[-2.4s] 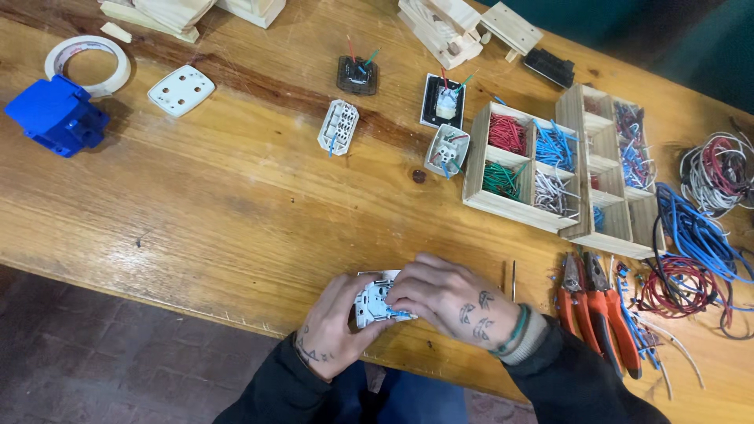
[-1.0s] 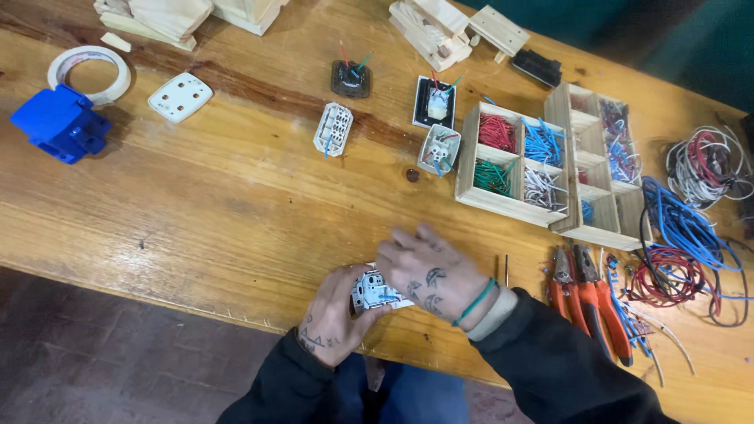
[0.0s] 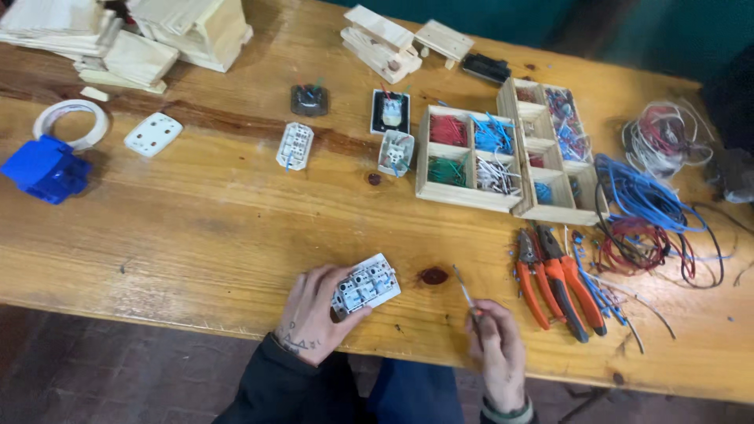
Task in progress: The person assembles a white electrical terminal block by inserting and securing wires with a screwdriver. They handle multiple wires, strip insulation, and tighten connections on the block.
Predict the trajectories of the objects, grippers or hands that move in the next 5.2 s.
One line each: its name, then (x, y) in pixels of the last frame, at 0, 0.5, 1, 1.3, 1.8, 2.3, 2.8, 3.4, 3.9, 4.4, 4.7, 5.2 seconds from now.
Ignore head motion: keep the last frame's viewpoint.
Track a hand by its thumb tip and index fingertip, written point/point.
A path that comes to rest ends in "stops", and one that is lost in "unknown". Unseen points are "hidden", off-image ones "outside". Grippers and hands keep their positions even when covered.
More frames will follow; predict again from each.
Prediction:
white rectangular socket block with blue wires: (366, 285) (357, 283) stops
orange-handled screwdriver: (474, 310) (425, 319) (411, 316) (401, 314) (402, 320) (400, 315) (396, 313) (403, 329) (395, 310) (396, 314) (410, 333) (388, 324)
right hand: (486, 318)/(479, 306) (413, 327)/(419, 310) (411, 325)/(415, 311) (407, 328)/(407, 316) (386, 332)/(405, 305) (393, 319)/(396, 302) (400, 319)/(394, 301) (404, 308)/(380, 305) (410, 328)/(393, 309) (393, 316)/(384, 301) (408, 316)/(386, 310) (392, 337)/(387, 325)

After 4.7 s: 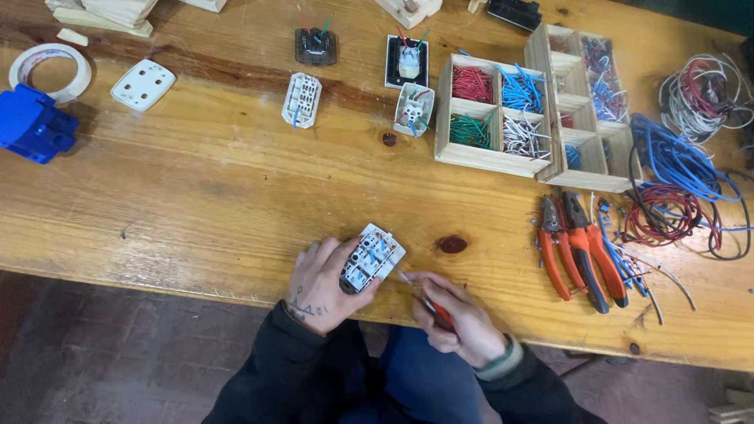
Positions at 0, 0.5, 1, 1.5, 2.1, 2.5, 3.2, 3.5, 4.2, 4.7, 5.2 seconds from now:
orange-handled screwdriver: (428, 303) (408, 294) (390, 283) (413, 309) (398, 284) (387, 277) (409, 298) (391, 279) (402, 299) (420, 300) (387, 274)
right hand: (426, 286)/(402, 279) (411, 308)/(407, 296) (398, 304)/(387, 282) (417, 291)/(392, 290) (414, 304)/(401, 287) (396, 302)/(388, 277) (416, 308)/(402, 290) (412, 300)/(396, 283) (402, 284)/(379, 275) (414, 311)/(408, 286) (418, 293)/(390, 276)

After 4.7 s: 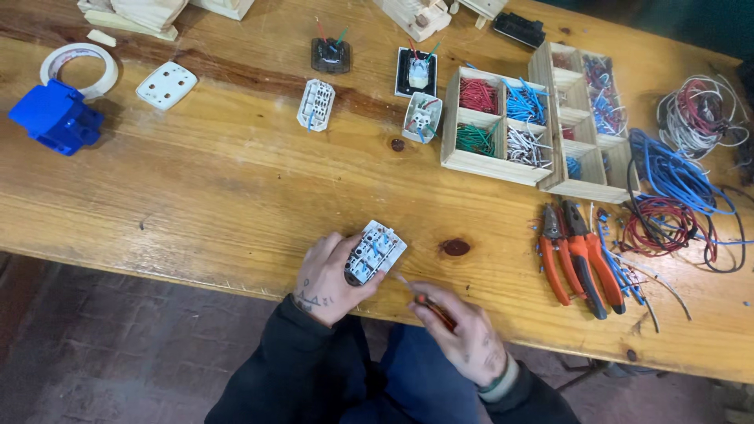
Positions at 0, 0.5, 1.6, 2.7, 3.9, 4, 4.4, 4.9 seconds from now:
orange-handled screwdriver: (424, 302) (393, 275) (419, 298) (412, 293) (409, 290) (411, 294) (420, 304) (402, 277)
right hand: (417, 311)/(412, 288) (422, 294)/(396, 277) (416, 299)/(410, 283) (411, 287)/(390, 275) (402, 293)/(388, 273) (409, 287)/(389, 273) (425, 294)/(401, 283) (430, 289)/(402, 279)

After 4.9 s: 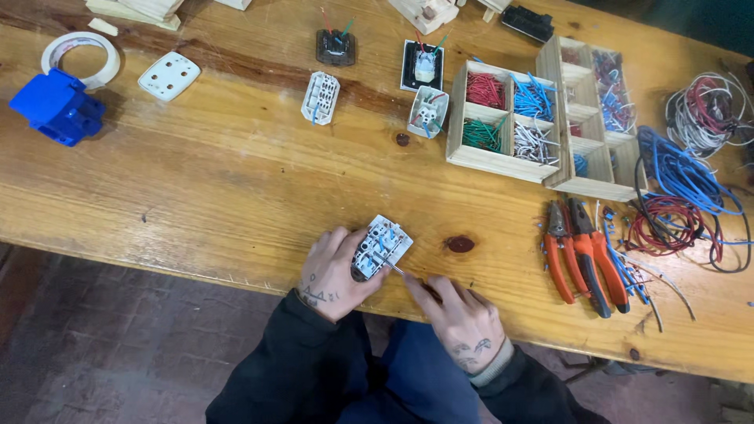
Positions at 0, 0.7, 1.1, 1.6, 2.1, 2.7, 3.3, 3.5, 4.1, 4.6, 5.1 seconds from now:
orange-handled screwdriver: (405, 274) (394, 270) (396, 274) (418, 294) (404, 283) (401, 291) (415, 285) (420, 286) (425, 293) stops
right hand: (434, 287)/(406, 276) (420, 285)/(399, 269) (402, 292)/(394, 270) (426, 305)/(409, 287) (422, 300)/(408, 287) (408, 287)/(399, 280) (450, 298)/(439, 286) (434, 308)/(448, 272) (451, 310)/(448, 294) (453, 312)/(452, 290) (451, 310)/(454, 296)

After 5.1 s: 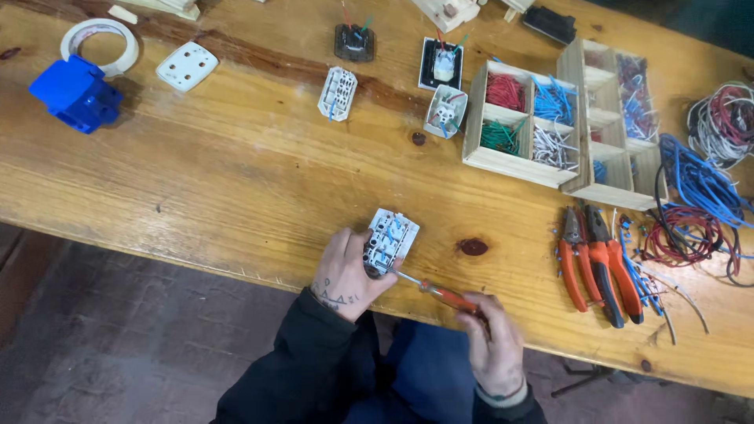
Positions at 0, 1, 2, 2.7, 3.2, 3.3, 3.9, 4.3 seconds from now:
white rectangular socket block with blue wires: (390, 241) (396, 245) (395, 245) (398, 248) (391, 240) (389, 237) (381, 172) (404, 96)
orange-handled screwdriver: (438, 292) (434, 307) (424, 296) (405, 283) (426, 288) (456, 295) (471, 277) (468, 281)
left hand: (398, 262)/(370, 235) (403, 270)/(378, 239) (407, 267)/(374, 241) (407, 277)/(377, 242) (400, 261)/(368, 235) (407, 264)/(366, 233) (390, 195)/(358, 169) (408, 113)/(376, 93)
right hand: (464, 313)/(467, 299) (427, 288)/(397, 304) (415, 297)/(402, 281) (439, 306)/(408, 287) (433, 311)/(426, 290) (448, 300)/(444, 277) (464, 284)/(467, 269) (462, 288)/(464, 272)

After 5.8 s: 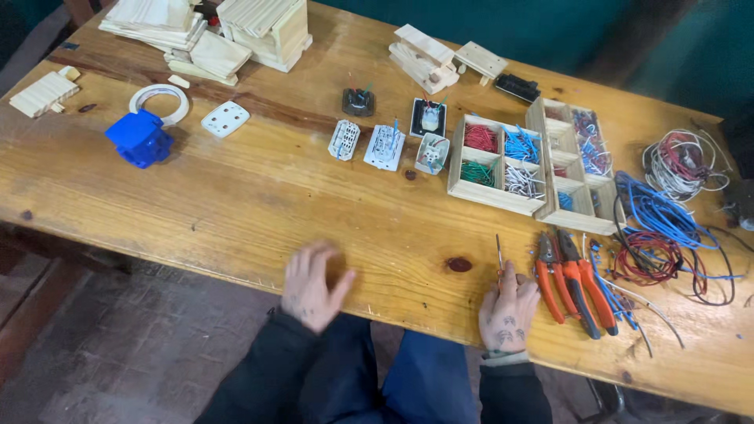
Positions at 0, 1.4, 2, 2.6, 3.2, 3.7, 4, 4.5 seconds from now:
orange-handled screwdriver: (501, 266) (488, 279) (450, 305) (440, 301) (442, 296) (447, 287) (430, 257) (423, 245)
white oval terminal block with one blue wire: (344, 139) (360, 214) (377, 247) (384, 253) (388, 255) (391, 256) (385, 256) (390, 262)
left hand: (352, 273)/(337, 250) (382, 239)/(372, 209) (374, 240)/(387, 233) (382, 249)/(392, 237) (388, 252)/(394, 238) (390, 252)/(398, 241) (382, 245)/(393, 246) (387, 247)/(399, 251)
right hand: (496, 289)/(510, 262) (482, 285)/(491, 271) (459, 306)/(458, 302) (437, 309)/(444, 295) (439, 304)/(445, 293) (445, 290)/(464, 288) (428, 259)/(438, 254) (419, 228)/(407, 224)

